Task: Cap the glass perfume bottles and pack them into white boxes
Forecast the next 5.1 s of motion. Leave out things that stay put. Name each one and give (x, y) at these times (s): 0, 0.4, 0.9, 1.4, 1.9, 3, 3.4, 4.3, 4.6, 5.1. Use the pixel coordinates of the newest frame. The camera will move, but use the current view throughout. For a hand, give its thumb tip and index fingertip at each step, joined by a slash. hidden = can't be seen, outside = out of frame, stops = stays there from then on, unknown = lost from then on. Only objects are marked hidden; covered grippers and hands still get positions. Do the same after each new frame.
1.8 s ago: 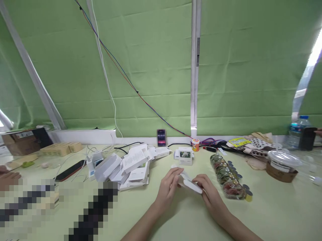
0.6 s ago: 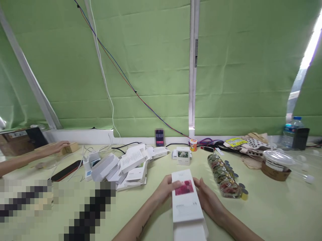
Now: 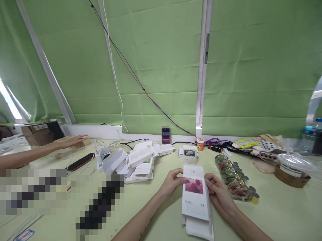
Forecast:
white box with pink flower print: (195, 195) (200, 181) (201, 184) (197, 186) (200, 180) (189, 176) stops
left hand: (189, 180)/(188, 177) (187, 178)/(187, 165) (193, 186)/(194, 173) (193, 182)/(190, 165) (193, 188)/(196, 177) (199, 195)/(202, 193) (200, 199)/(209, 198) (198, 197)/(209, 196) (199, 198)/(207, 196) (199, 199)/(206, 195)

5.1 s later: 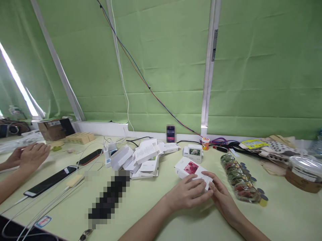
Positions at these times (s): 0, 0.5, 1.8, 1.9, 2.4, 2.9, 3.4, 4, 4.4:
white box with pink flower print: (194, 173) (195, 175) (196, 174) (198, 178) (203, 183) (202, 180) (203, 184) stops
left hand: (204, 196)/(212, 193) (203, 194)/(210, 191) (195, 176)/(187, 158) (196, 181)/(189, 159) (198, 187)/(194, 170) (197, 184)/(197, 168) (197, 187)/(194, 164) (196, 176)/(194, 163) (195, 176)/(196, 164)
right hand: (210, 181)/(204, 173) (211, 180)/(207, 173) (202, 186)/(202, 172) (203, 184)/(204, 169) (214, 180)/(215, 175) (207, 184)/(210, 165) (213, 181)/(205, 175) (220, 188)/(209, 171) (211, 177)/(208, 164)

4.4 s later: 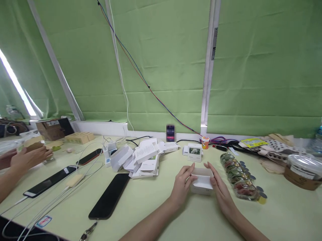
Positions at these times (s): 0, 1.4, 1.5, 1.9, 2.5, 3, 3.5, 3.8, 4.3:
white cardboard box insert: (121, 157) (121, 157) (121, 157) (121, 157) (121, 157) (121, 157) (123, 156) (136, 124) (206, 171)
left hand: (195, 175)/(196, 163) (197, 183)/(196, 164) (196, 182)/(196, 165) (195, 183)/(194, 163) (194, 185)/(188, 161) (182, 169)/(178, 152) (120, 159)/(120, 160) (131, 144)/(132, 144) (189, 181)/(186, 168)
right hand: (211, 176)/(208, 163) (208, 179)/(203, 167) (207, 180)/(201, 170) (211, 179)/(208, 166) (206, 181)/(211, 166) (218, 177)/(215, 164) (227, 180)/(223, 170) (227, 181)/(224, 173) (247, 184)/(228, 160)

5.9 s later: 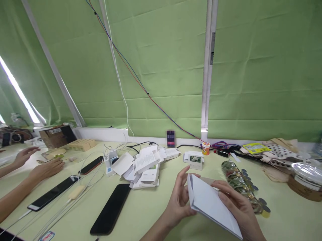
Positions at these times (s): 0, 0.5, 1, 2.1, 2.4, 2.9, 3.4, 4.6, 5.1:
white cardboard box insert: (213, 204) (206, 194) (212, 195) (207, 168) (208, 170) (207, 172) (206, 174) (205, 180) (205, 182)
left hand: (194, 213)/(189, 168) (184, 190)/(187, 166) (193, 190)/(199, 177) (202, 198)/(193, 176) (203, 194)/(195, 177) (197, 193)/(194, 177) (196, 193)/(195, 179) (193, 193)/(198, 173) (193, 194)/(200, 183)
right hand: (219, 193)/(213, 188) (231, 207)/(218, 191) (234, 203)/(229, 193) (217, 162)/(216, 168) (215, 163)/(214, 169) (214, 165)/(214, 172) (213, 168)/(213, 174) (217, 176)/(209, 179) (211, 177)/(207, 178)

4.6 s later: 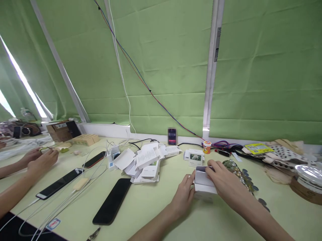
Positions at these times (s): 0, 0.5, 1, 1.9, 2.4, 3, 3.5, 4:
left hand: (192, 190)/(198, 171) (192, 191)/(199, 181) (191, 191)/(201, 188) (206, 186)/(204, 174) (200, 181)/(198, 173) (199, 182)/(199, 176) (192, 192)/(183, 168) outside
right hand: (216, 175)/(208, 177) (211, 175)/(206, 176) (208, 172)/(209, 182) (206, 175)/(204, 179) (210, 183)/(207, 176) (210, 182)/(208, 176) (244, 199)/(243, 184) (251, 201)/(252, 196)

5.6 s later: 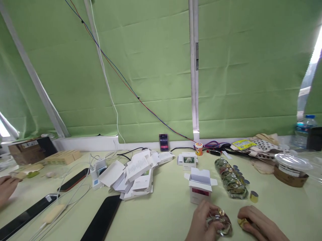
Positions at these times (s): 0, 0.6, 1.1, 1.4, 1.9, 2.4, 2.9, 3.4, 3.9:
glass perfume bottle with red flowers: (220, 225) (214, 220) (216, 224) (220, 230) (220, 231) (220, 233) (220, 235) (221, 238) (221, 239)
gold bottle cap: (242, 222) (244, 223) (258, 213) stops
small gold spray nozzle: hidden hidden hidden (226, 205) (225, 208) (225, 210) (226, 214) (227, 218) (227, 220)
left hand: (225, 224)/(221, 214) (215, 211)/(218, 207) (218, 215)/(222, 210) (221, 217)/(224, 212) (221, 216)/(224, 213) (221, 218)/(224, 214) (221, 222)/(226, 218) (221, 225)/(227, 222) (222, 226)/(228, 223)
right hand: (242, 223)/(238, 225) (252, 224)/(240, 214) (231, 210)/(227, 210) (226, 203)/(223, 200) (224, 205)/(222, 204) (224, 208)/(223, 208) (226, 212)/(224, 217) (226, 215)/(225, 220) (226, 215)/(227, 223)

